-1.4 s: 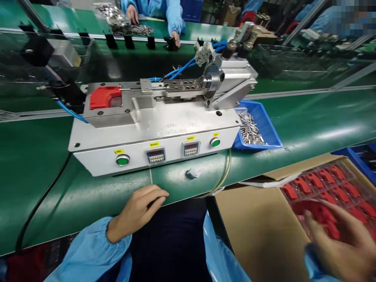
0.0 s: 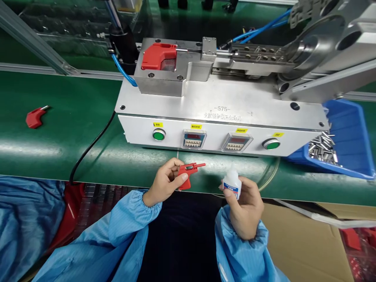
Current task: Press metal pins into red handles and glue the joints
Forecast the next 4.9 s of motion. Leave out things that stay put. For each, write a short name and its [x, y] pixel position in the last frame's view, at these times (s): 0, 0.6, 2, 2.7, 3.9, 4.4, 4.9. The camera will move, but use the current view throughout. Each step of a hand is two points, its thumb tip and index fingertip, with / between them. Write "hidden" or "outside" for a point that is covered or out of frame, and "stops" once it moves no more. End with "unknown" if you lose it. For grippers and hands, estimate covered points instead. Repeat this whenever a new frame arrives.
red plastic handle: [186, 174] [184, 175] [182, 176] [184, 175] [185, 175] [182, 182] [189, 184]
small white glue bottle: [231, 184] [235, 185] [231, 184] [233, 183] [235, 183] [226, 178] [230, 177]
left hand: [190, 172]/[183, 172] [187, 173]/[181, 174] [186, 175]/[182, 174] [186, 175]/[182, 174] [187, 175]/[182, 175] [185, 178]/[180, 176] [195, 182]/[187, 178]
right hand: [223, 185]/[229, 178] [230, 181]/[230, 179] [228, 179]/[227, 181] [229, 178]/[227, 181] [230, 180]/[229, 179] [222, 184]/[225, 175] [338, 136]/[341, 144]

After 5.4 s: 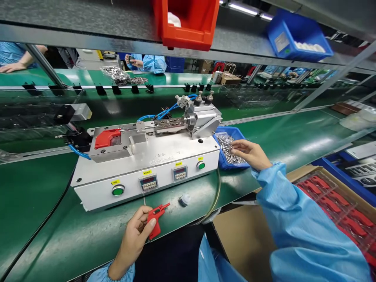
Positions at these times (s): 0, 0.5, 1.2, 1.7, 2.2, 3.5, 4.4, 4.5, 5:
red plastic handle: [154, 219] [155, 212] [152, 215] [149, 216] [151, 215] [145, 213] [128, 211] [109, 181] [113, 126]
red plastic handle: [107, 137] [107, 137] [107, 137] [107, 137] [104, 130] [86, 111] [155, 149] stops
small metal pin: [231, 148] [168, 141] [122, 121] hidden hidden hidden hidden hidden hidden
left hand: [155, 213]/[153, 215] [154, 209]/[154, 211] [152, 212]/[152, 214] [151, 214]/[150, 213] [152, 214]/[150, 214] [142, 210]/[146, 201] [133, 209]/[134, 196] [114, 180]/[116, 167] [104, 127]/[105, 129]
right hand: [225, 148]/[229, 145] [164, 141]/[168, 139] [129, 123]/[120, 121] [128, 128]/[121, 121] [115, 125]/[112, 124] [103, 114]/[103, 112] [193, 164]/[191, 162] [198, 172]/[197, 171] [205, 183]/[206, 184]

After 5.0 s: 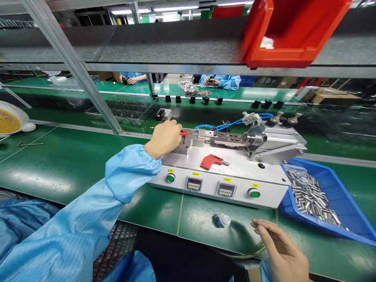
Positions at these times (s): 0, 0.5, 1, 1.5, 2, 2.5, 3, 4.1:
red plastic handle: [182, 134] [177, 135] [174, 139] stops
red plastic handle: [211, 161] [211, 161] [211, 161] [211, 161] [212, 163] [197, 225] [197, 224] [189, 221]
left hand: [176, 133]/[175, 135] [175, 138]/[175, 139] [171, 174]/[170, 176] [174, 175]/[174, 177] [213, 167]/[210, 162] [200, 213]/[208, 222] [199, 214]/[208, 225] [201, 217]/[186, 220]
right hand: [255, 222]/[255, 225] [248, 214]/[246, 217] [252, 197]/[249, 190] [252, 205]/[253, 202] [241, 221]/[236, 221] [233, 216]/[230, 221] stops

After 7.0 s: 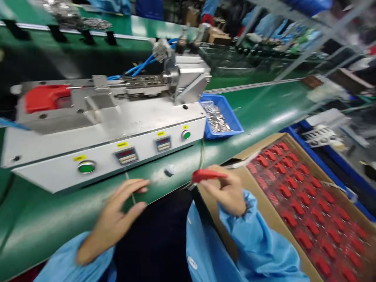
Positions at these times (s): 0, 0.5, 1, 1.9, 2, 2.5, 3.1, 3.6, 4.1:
red plastic handle: [207, 175] [141, 186] [137, 185] [137, 185] [137, 184] [140, 183] [139, 192] [139, 192] [144, 189]
small white glue bottle: [170, 170] [168, 166] [169, 181] [165, 180] [167, 178] [169, 175] [168, 171] stops
left hand: [148, 199]/[151, 183] [138, 186]/[137, 182] [137, 186]/[135, 178] [138, 187]/[134, 178] [137, 186]/[135, 177] [139, 187]/[134, 178] [137, 191]/[132, 183] [137, 191]/[133, 182] [141, 187]/[142, 179]
right hand: [201, 176]/[198, 173] [166, 168]/[167, 163] [162, 181]/[163, 181] [160, 180]/[159, 179] [162, 178]/[161, 177] [166, 177]/[165, 175] [189, 166]/[186, 157] [211, 110]/[214, 115] [226, 97]/[219, 98]

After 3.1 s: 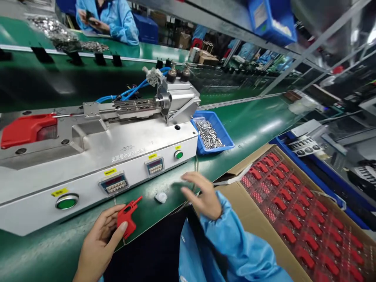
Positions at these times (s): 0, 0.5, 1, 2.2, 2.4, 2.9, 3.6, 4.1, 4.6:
red plastic handle: [26, 130] [26, 130] [26, 130] [45, 113] outside [116, 139] stops
red plastic handle: [126, 219] [125, 220] [129, 218] [120, 213] [114, 212] [105, 219] [34, 107] [18, 113] [2, 125]
left hand: [124, 219]/[119, 208] [124, 220]/[121, 206] [129, 215]/[130, 202] [125, 216]/[128, 198] [118, 212]/[122, 192] [116, 214]/[118, 200] [27, 107]/[27, 104] [26, 116]/[23, 126] [61, 196]/[75, 186]
right hand: [180, 187]/[177, 177] [202, 126]/[205, 130] [211, 126]/[207, 123] [44, 107]/[39, 111] outside [114, 138]/[113, 132] [176, 172]/[176, 173] [174, 171]/[173, 173] [176, 149]/[176, 144]

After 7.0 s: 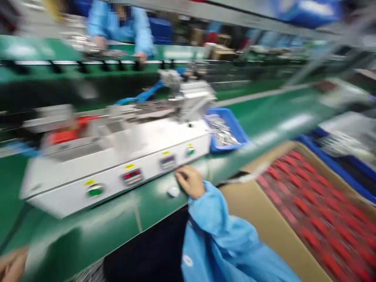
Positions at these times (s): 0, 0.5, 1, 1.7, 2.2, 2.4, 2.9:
red plastic handle: hidden hidden [335, 200] [137, 207] stops
right hand: [174, 169]/[174, 178] [291, 186]/[285, 178] [318, 182]/[312, 181] [173, 199]/[175, 182] [175, 188]/[171, 187] [164, 196]/[165, 192] [165, 195]/[168, 190]

